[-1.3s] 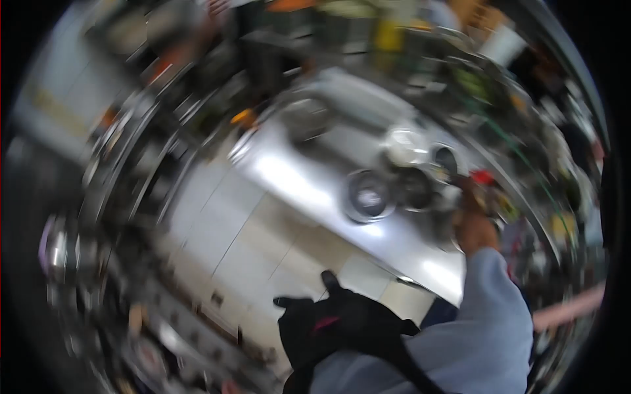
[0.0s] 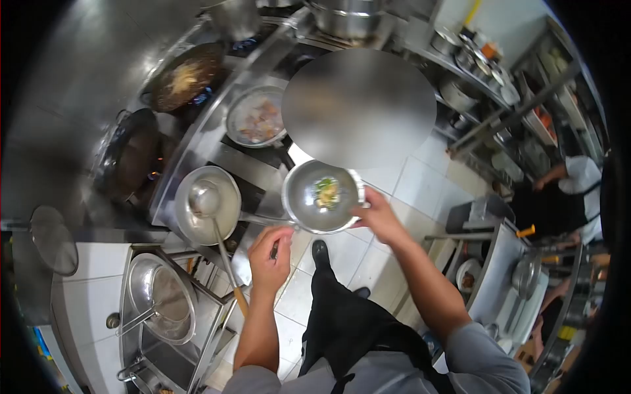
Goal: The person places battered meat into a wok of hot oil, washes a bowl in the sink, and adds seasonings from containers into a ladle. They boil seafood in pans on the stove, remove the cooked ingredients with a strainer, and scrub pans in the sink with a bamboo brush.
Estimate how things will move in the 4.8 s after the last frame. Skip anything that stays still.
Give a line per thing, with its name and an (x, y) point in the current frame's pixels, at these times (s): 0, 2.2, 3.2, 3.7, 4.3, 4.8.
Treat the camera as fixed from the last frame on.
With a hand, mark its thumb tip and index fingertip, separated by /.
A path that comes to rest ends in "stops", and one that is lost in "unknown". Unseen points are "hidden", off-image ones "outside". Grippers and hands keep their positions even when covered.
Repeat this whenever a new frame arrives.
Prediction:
steel mixing bowl: (321, 197) hidden (158, 384) (151, 366) (224, 386) (325, 387)
left hand: (290, 233)/(292, 227) (264, 381)/(265, 370) (143, 370)/(140, 367) (159, 371)/(159, 367) (147, 379)/(147, 373) outside
right hand: (351, 206)/(348, 190) (259, 369)/(258, 363) (164, 386)/(162, 381) (157, 368)/(155, 363) (190, 375)/(185, 368) outside

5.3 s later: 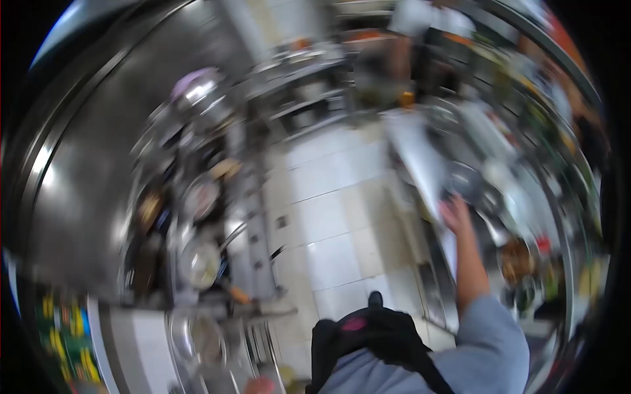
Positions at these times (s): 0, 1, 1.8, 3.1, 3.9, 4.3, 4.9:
steel ladle with wooden handle: (219, 279) (207, 282) (204, 274) (203, 272) (210, 271) (213, 271) (193, 276)
left hand: (270, 374)/(272, 375) (222, 288)/(218, 288) (221, 282)/(217, 285) (210, 279)/(213, 279) (233, 253)/(237, 255) (220, 271)/(221, 274) (216, 291)/(201, 288)
right hand: (453, 193)/(446, 194) (378, 222)/(380, 227) (323, 176)/(325, 179) (383, 232)/(382, 234) (415, 301)/(413, 303) (413, 268)/(411, 271) (362, 201)/(363, 203)

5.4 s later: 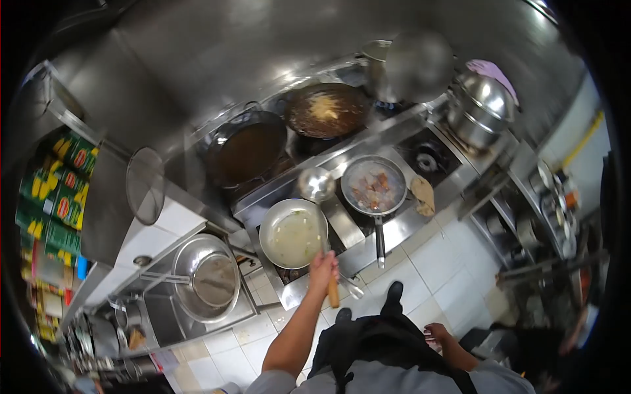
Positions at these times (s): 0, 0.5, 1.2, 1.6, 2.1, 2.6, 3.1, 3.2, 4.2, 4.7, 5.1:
steel ladle with wooden handle: (322, 231) (341, 221) (350, 242) stops
long-handled mesh strainer: (145, 185) (145, 185) (145, 185) (172, 214) (214, 253) (278, 295) (272, 262) (279, 245) (293, 235) stops
frying pan with black handle: (374, 185) (374, 185) (374, 185) (374, 185) (374, 185) (374, 185) (376, 191) (377, 191) (309, 207) (312, 207) (315, 200)
batch of seafood pieces: (374, 189) (374, 189) (374, 189) (374, 189) (374, 189) (374, 189) (376, 195) (378, 193) (312, 207) (313, 208) (315, 202)
left hand: (331, 251)/(331, 254) (354, 238)/(356, 241) (310, 324)/(305, 315) unknown
right hand: (425, 324)/(424, 325) (446, 244)/(445, 246) (74, 141)/(84, 122) unknown

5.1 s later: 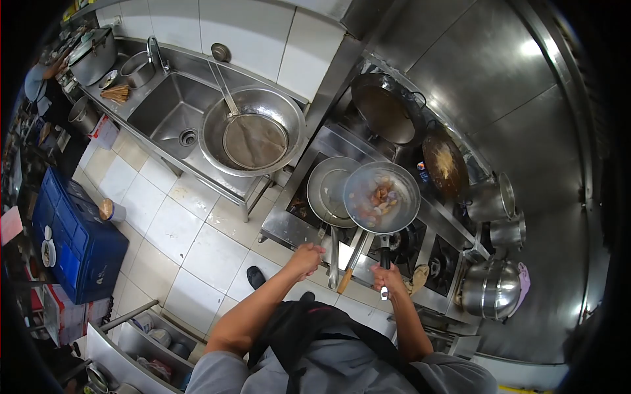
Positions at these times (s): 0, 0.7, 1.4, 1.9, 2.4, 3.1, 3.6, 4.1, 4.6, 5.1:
long-handled mesh strainer: (340, 195) (343, 194) (345, 196) (347, 195) (419, 223) hidden hidden hidden hidden hidden
frying pan with black handle: (382, 197) (386, 197) (388, 193) (398, 204) (407, 241) hidden hidden hidden hidden (410, 239)
batch of seafood pieces: (380, 198) (379, 201) (375, 195) (381, 201) (397, 249) hidden hidden hidden hidden hidden
left hand: (319, 245)/(323, 250) (326, 247)/(328, 249) (338, 251)/(341, 253) (353, 255)/(356, 254) (398, 281)/(402, 279) (277, 378)/(274, 372) outside outside outside (273, 391)/(269, 388)
right hand: (374, 266)/(379, 264) (379, 265)/(384, 264) (386, 262)/(390, 261) (405, 270)/(408, 269) (402, 293)/(402, 293) (339, 282)/(344, 289) (258, 328)/(264, 334) (241, 350)/(248, 356) (290, 326)/(297, 332) (378, 296)/(381, 303)

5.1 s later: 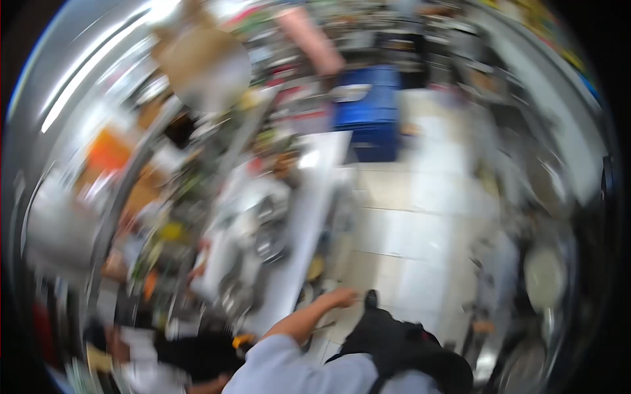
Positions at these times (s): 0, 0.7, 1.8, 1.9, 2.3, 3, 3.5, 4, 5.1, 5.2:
long-handled mesh strainer: hidden (530, 372) (533, 149) (507, 124) (481, 95) (504, 114) (508, 121) stops
frying pan with black handle: (525, 366) (526, 366) (549, 222) (541, 190) (516, 118) (517, 116) (522, 121) (521, 117) (525, 111) (525, 114)
batch of seafood pieces: hidden (516, 350) (543, 241) (536, 211) (517, 135) (508, 129) (513, 136) (512, 131) (510, 128) (510, 127)
left hand: (356, 298)/(356, 294) (472, 322)/(467, 323) (481, 176)/(488, 184) (465, 152)/(471, 158) (457, 114)/(460, 118) (480, 110)/(482, 116) (479, 103)/(480, 109) (478, 102)/(480, 107) stops
right hand: (461, 375)/(455, 380) (480, 387)/(478, 381) (513, 270)/(517, 272) (513, 235)/(516, 236) (499, 141)/(504, 144) (501, 129)/(504, 132) (494, 127)/(497, 129) (491, 119)/(494, 123) (494, 114)/(498, 117) (496, 118)/(500, 120)

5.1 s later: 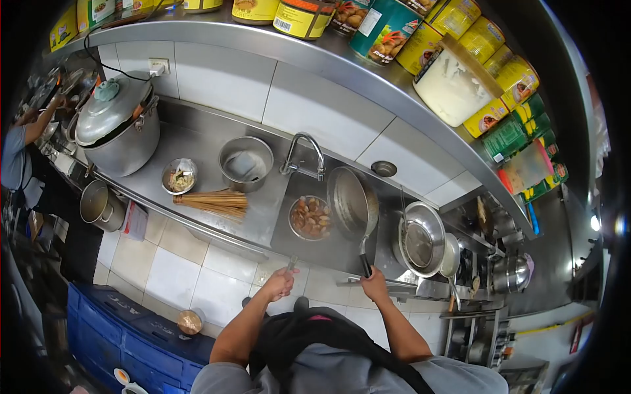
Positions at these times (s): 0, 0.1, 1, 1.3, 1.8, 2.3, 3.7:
long-handled mesh strainer: (311, 218) (311, 217) (265, 226) stops
frying pan with black handle: (352, 203) (353, 204) (331, 226) (324, 230) (329, 233) (338, 234) (343, 225)
bamboo brush: (213, 203) (213, 203) (213, 203) (213, 203) (209, 203) (189, 205) (319, 190)
batch of seafood pieces: (311, 218) (311, 217) (265, 225) stops
left hand: (292, 272)/(297, 269) (291, 273)/(297, 270) (226, 280)/(229, 281) (199, 245)/(195, 233) (188, 201)/(187, 191) (166, 220)/(165, 203) (306, 194)/(300, 189)
right hand: (363, 275)/(366, 270) (367, 276)/(371, 272) (353, 291)/(358, 289) (344, 297)/(348, 294) (338, 299)/(343, 299) (343, 300)/(348, 299) (351, 287)/(353, 285)

